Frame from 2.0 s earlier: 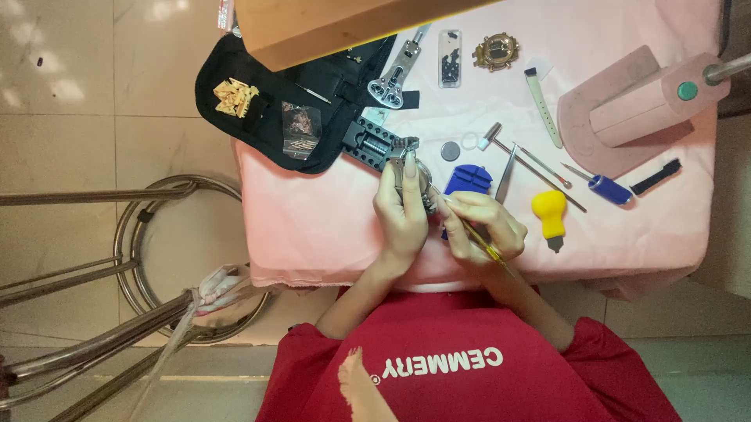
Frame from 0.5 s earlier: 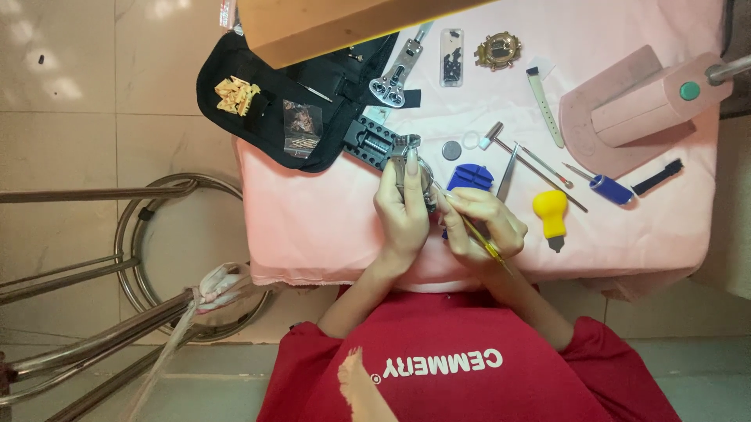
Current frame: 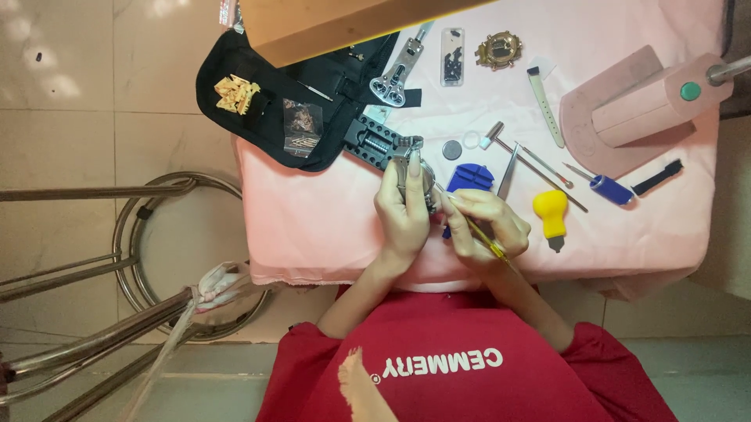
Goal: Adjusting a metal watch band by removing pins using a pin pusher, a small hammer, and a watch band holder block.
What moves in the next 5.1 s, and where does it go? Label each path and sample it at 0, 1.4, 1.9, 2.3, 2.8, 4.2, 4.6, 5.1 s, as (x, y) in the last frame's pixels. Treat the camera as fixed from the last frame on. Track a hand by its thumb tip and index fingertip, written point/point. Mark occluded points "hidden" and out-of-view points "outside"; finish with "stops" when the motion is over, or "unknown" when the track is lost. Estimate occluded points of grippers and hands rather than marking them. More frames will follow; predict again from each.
slim yellow pin pusher tool: (478, 231) (494, 224) (493, 223) (494, 223) (494, 224) (492, 225) (472, 231) (472, 231)
left hand: (413, 158)/(425, 185) (427, 171)/(432, 187) (424, 173)/(426, 190) (426, 173)/(430, 190) (430, 174)/(431, 194) (419, 167)/(427, 194) stops
right hand: (439, 196)/(451, 202) (454, 192)/(467, 199) (450, 192)/(464, 197) (450, 195)/(465, 198) (450, 194)/(465, 199) (454, 196)/(465, 204) (438, 201)/(451, 206) (438, 201)/(451, 204)

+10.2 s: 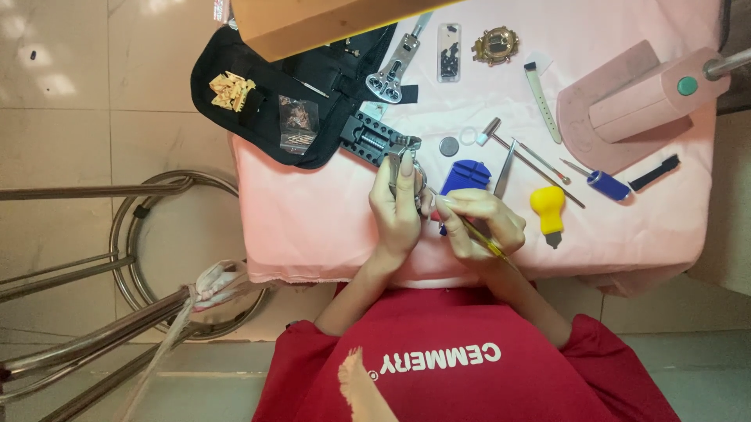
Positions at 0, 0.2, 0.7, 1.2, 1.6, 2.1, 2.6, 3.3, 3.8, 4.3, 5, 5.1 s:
silver metal-band watch: (412, 176) (410, 176) (409, 174) (409, 175) (410, 175) (409, 175) (409, 175) (410, 177) (413, 178) (423, 178) stops
slim yellow pin pusher tool: (471, 229) (470, 230) (467, 230) (467, 227) (469, 226) (466, 227) (467, 226) (474, 224) (481, 224) (491, 219) stops
left hand: (403, 160)/(417, 179) (400, 158)/(415, 178) (396, 156)/(413, 177) (399, 155)/(416, 179) (400, 155)/(416, 178) (403, 159)/(415, 181) (406, 162)/(416, 182) (411, 165)/(420, 184) (416, 165)/(424, 187) (425, 167)/(428, 192) stops
right hand: (436, 202)/(446, 204) (432, 203)/(442, 203) (430, 203)/(438, 206) (431, 202)/(439, 204) (431, 200)/(441, 202) (430, 199)/(439, 203) (432, 197)/(442, 201) (437, 195)/(447, 199) (439, 191)/(452, 196) (446, 187)/(458, 193) (451, 189)/(458, 191) (452, 192)/(457, 194)

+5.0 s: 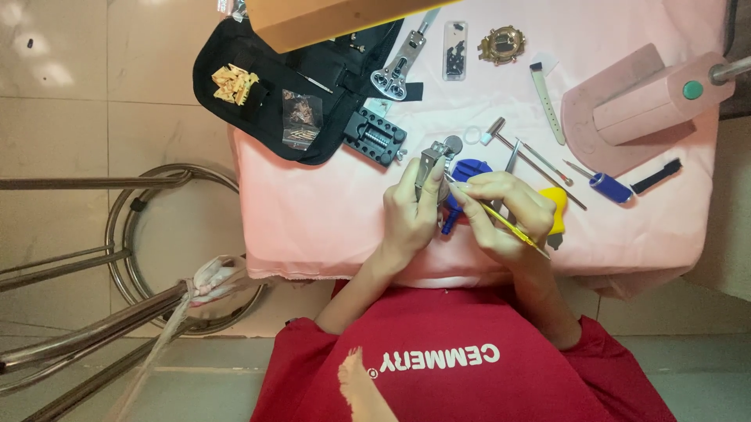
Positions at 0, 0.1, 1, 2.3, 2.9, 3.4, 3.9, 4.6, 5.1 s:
silver metal-band watch: (432, 178) (429, 178) (430, 184) (439, 191) (425, 188) (419, 186) (422, 185) stops
slim yellow pin pusher tool: (499, 218) (499, 221) (512, 229) (503, 192) (491, 218) (508, 242) (501, 249) (522, 249) (526, 225)
left hand: (440, 166)/(435, 192) (435, 163)/(434, 190) (422, 165)/(435, 193) (445, 215)/(422, 161) (410, 175)/(416, 166) (398, 168)/(415, 188) (403, 160)/(425, 178) (406, 163)/(427, 169) (410, 160)/(428, 164)
right hand: (456, 188)/(463, 190) (457, 191)/(462, 193) (466, 209)/(478, 211) (450, 202)/(467, 176) (435, 216)/(469, 198) (506, 221)/(491, 205) (479, 234)/(463, 206) (478, 201)/(457, 217) (479, 175)/(469, 216)

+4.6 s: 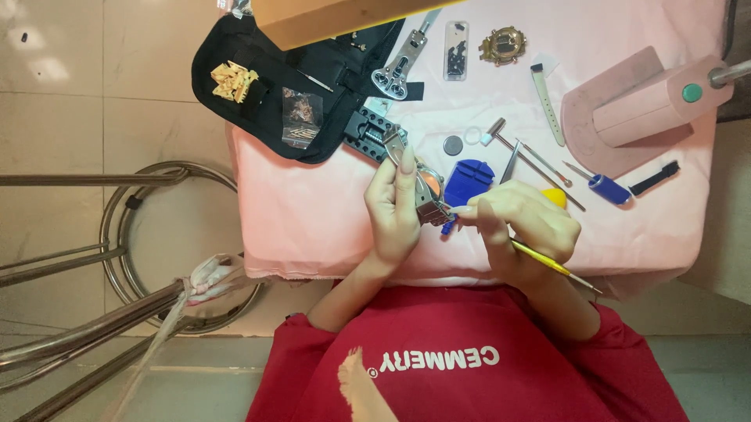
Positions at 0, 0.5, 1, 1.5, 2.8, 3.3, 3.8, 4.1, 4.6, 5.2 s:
slim yellow pin pusher tool: (524, 250) (528, 226) (512, 241) (508, 228) (509, 208) (506, 209) (508, 205) (505, 209) (507, 207) (507, 214)
left hand: (408, 162)/(429, 168) (411, 160)/(429, 164) (406, 157)/(425, 164) (408, 157)/(428, 166) (442, 160)/(450, 184) (441, 159)/(449, 185) (438, 159)/(446, 184) (437, 156)/(445, 179) (436, 158)/(444, 181) (441, 156)/(445, 185)
right hand: (481, 201)/(459, 217) (482, 175)/(471, 216) (471, 204)/(469, 206) (459, 207)/(456, 207) (463, 188)/(456, 212) (462, 185)/(455, 214) (472, 178)/(454, 209) (458, 177)/(445, 207) (465, 172)/(445, 209) (460, 186)/(448, 218)

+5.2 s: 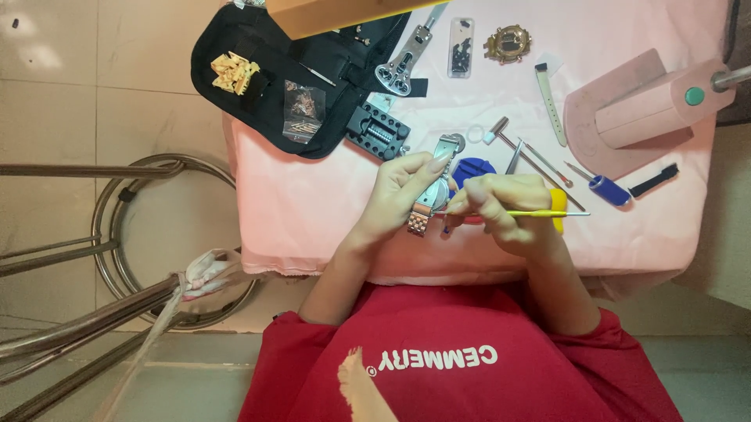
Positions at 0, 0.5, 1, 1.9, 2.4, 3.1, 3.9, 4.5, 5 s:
silver metal-band watch: (433, 189) (431, 186) (428, 183) (410, 191) (408, 193) (408, 197) stops
slim yellow pin pusher tool: (513, 213) (516, 218) (517, 211) (483, 253) (482, 253) (494, 258) (480, 259) (493, 246) (488, 238)
left hand: (447, 153)/(450, 183) (441, 156)/(450, 182) (438, 149)/(443, 176) (380, 171)/(408, 177) (381, 171)/(411, 181) (383, 178)/(409, 187) (387, 188)/(403, 190) stops
right hand: (467, 185)/(453, 216) (501, 192)/(461, 212) (509, 183)/(471, 201) (453, 232)/(442, 210) (452, 228)/(438, 214) (465, 231)/(447, 215) (449, 226)/(437, 221) (484, 209)/(450, 217) (473, 205)/(448, 214)

